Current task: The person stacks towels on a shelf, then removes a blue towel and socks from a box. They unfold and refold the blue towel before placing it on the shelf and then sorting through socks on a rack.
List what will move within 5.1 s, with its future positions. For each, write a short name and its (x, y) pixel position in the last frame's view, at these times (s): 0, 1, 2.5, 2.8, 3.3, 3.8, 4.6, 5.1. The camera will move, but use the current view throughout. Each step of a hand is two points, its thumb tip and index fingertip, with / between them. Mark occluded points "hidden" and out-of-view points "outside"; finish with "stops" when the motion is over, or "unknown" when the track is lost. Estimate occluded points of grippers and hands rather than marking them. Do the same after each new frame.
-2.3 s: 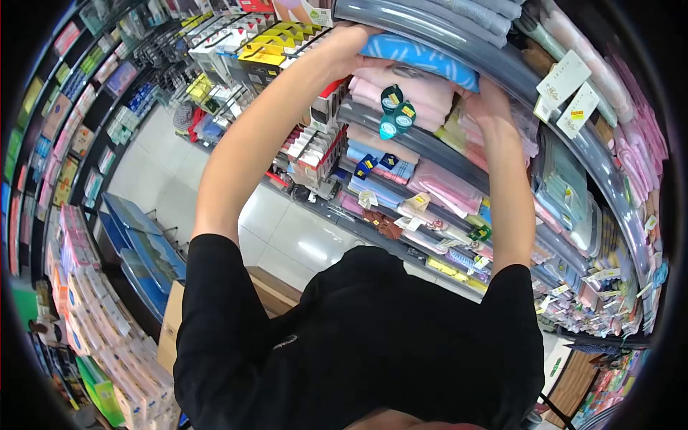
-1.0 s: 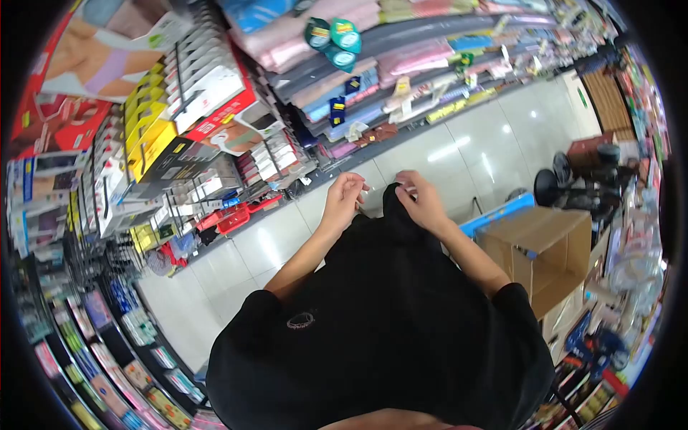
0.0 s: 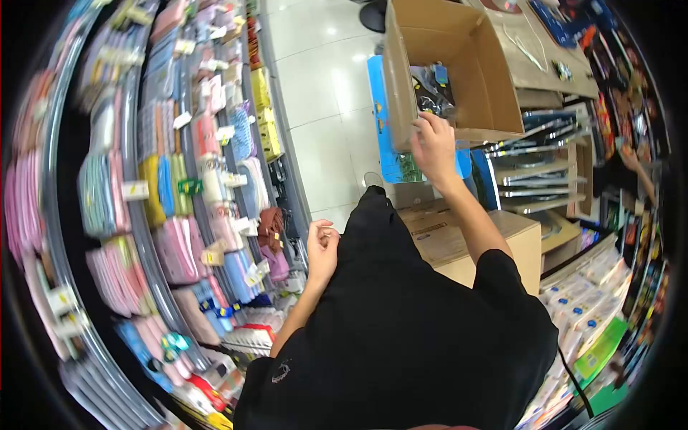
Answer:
pale blue towel with square motifs: hidden (409, 127) (329, 80) (255, 141) (207, 207) (234, 230) (225, 241) (232, 240)
left hand: (335, 231)/(330, 224) (396, 124)/(392, 111) (283, 111)/(290, 87) (232, 171)/(232, 147) (192, 214)/(203, 190) (214, 236)/(218, 218) (184, 238)/(198, 214) (184, 234)/(207, 210)
right hand: (417, 131)/(418, 122) (403, 115)/(399, 108) (357, 23)/(345, 21) (265, 93)/(257, 64) (229, 217)/(192, 175) (232, 161)/(230, 154) (234, 208)/(220, 194) (239, 211)/(227, 196)

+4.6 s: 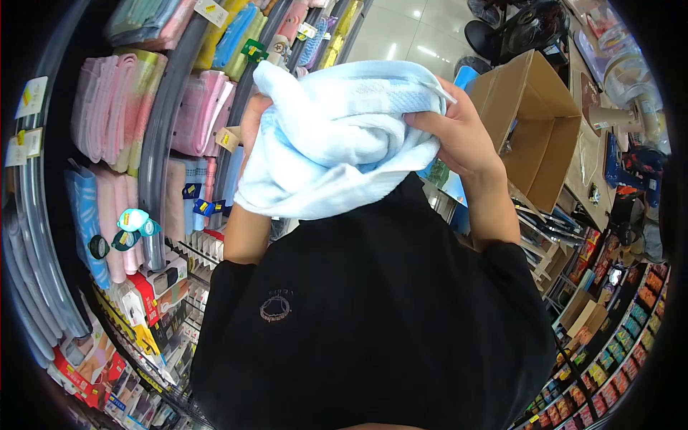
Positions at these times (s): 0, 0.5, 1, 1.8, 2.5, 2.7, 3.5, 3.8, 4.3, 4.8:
pale blue towel with square motifs: (342, 138) (349, 141) (360, 148) (351, 139) (369, 115) (405, 96) (422, 6) outside outside outside
right hand: (407, 116)/(393, 89) (416, 125)/(400, 98) (425, 129)/(408, 90) (401, 139)/(408, 127) (441, 103)/(433, 90) (445, 95)/(440, 74) (460, 50)/(476, 22) outside outside outside

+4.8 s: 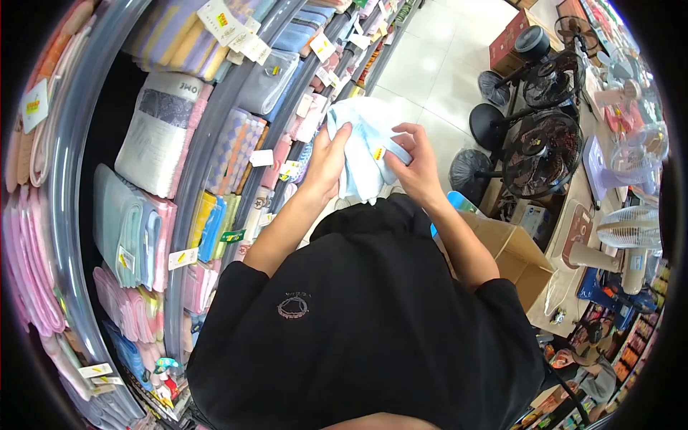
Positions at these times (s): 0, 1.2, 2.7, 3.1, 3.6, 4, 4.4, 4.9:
pale blue towel with square motifs: (365, 145) (381, 146) (266, 253) (310, 189) (308, 261) (282, 309) (261, 263) (212, 258)
left hand: (348, 126)/(355, 120) (335, 181)/(346, 148) (272, 264)/(249, 259) (308, 244)/(297, 236) (244, 259)/(239, 256) (266, 292)/(263, 293) (250, 326)/(240, 302) (190, 316)/(178, 324)
right hand: (388, 154)/(397, 130) (420, 120)/(397, 115) (275, 214)/(249, 229) (295, 164)/(279, 148) (383, 236)/(377, 255) (269, 270)/(240, 268) (209, 208)/(213, 201) (219, 214)/(204, 198)

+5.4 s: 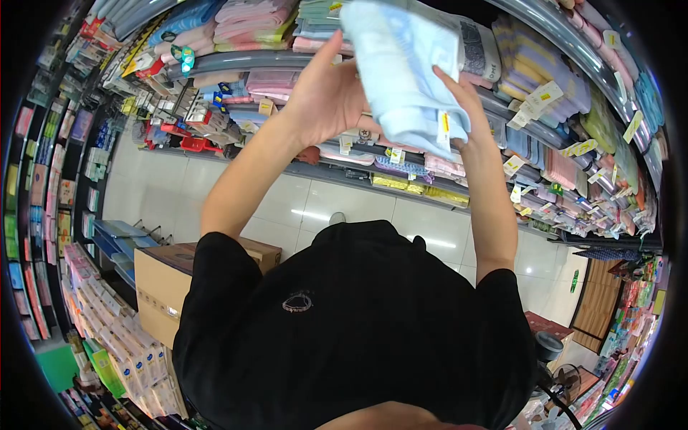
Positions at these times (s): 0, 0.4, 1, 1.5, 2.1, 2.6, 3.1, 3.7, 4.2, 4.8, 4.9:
pale blue towel with square motifs: (406, 77) (401, 68) outside (354, 0) outside stops
black sock pack with cream label: hidden hidden hidden hidden hidden (330, 355) (341, 336) (338, 345) (348, 336) (339, 351) (341, 352)
bundle of packaged socks: hidden hidden hidden hidden hidden (333, 372) (348, 355) (347, 355) (358, 339) (349, 352) (350, 354)
left hand: (337, 27)/(390, 54) (365, 61)/(356, 34) outside (322, 8)/outside (240, 256)/(258, 222) (319, 359)/(323, 359) (335, 341)/(337, 350) (349, 356)/(355, 353) (359, 337)/(363, 330) (349, 358)/(352, 352) (350, 358)/(353, 352)
right hand: (437, 70)/(429, 63) (442, 54)/(439, 42) outside (369, 9)/outside (293, 273)/(255, 253) (292, 261)/(284, 256) (310, 270)/(307, 264) (297, 273)/(297, 270) (295, 256)/(296, 252) stops

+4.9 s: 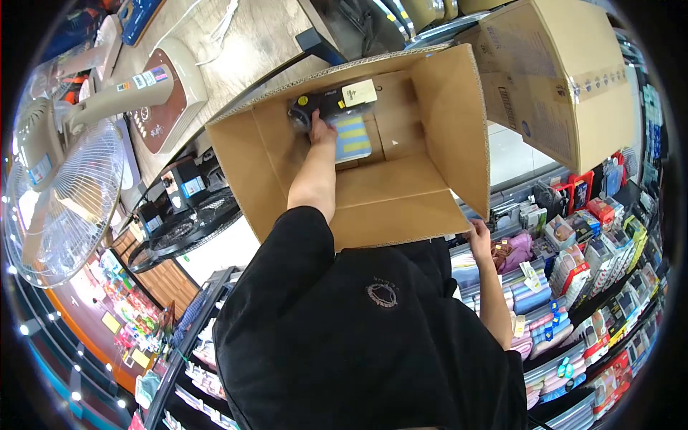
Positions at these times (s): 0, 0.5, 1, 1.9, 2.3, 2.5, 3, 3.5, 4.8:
black sock pack with cream label: (331, 101) (344, 143) (468, 269) (563, 323) (593, 296) (602, 287) (628, 253) (637, 186) hidden
bundle of packaged socks: (320, 112) (354, 124) (441, 265) (578, 332) (605, 301) (613, 290) (635, 254) (640, 186) hidden
left hand: (315, 108)/(318, 115) (322, 134)/(330, 127) (468, 252)/(475, 246) (573, 326)/(583, 309) (595, 303)/(611, 281) (604, 291)/(616, 273) (631, 253)/(633, 245) (643, 182)/(644, 181) unknown
right hand: (468, 223)/(466, 222) (461, 241)/(459, 238) (507, 328)/(526, 317) (558, 334)/(566, 326) (588, 304)/(593, 294) (601, 294)/(604, 286) (627, 259)/(628, 255) (633, 191)/(637, 185) unknown

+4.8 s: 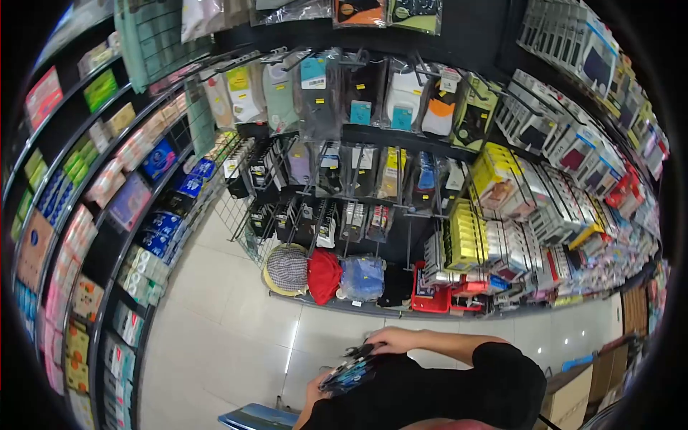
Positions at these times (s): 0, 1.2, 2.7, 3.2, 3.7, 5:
black sock pack with cream label: (355, 378) (326, 309) (276, 267) (287, 272) (336, 256) (331, 212)
bundle of packaged socks: (348, 372) (322, 303) (280, 254) (290, 262) (298, 276) (283, 277)
black sock pack with teal label: (363, 95) (382, 105) (359, 103) (359, 103) (359, 103) hidden
left hand: (338, 385)/(336, 370) (315, 310)/(311, 303) (275, 265)/(279, 264) (280, 275)/(284, 264) (295, 273)/(295, 267) (278, 275)/(278, 268)
right hand: (376, 354)/(364, 346) (377, 86)/(380, 86) (278, 267)/(294, 262) (293, 267)/(301, 268) (345, 251)/(349, 247) (342, 206)/(344, 205)

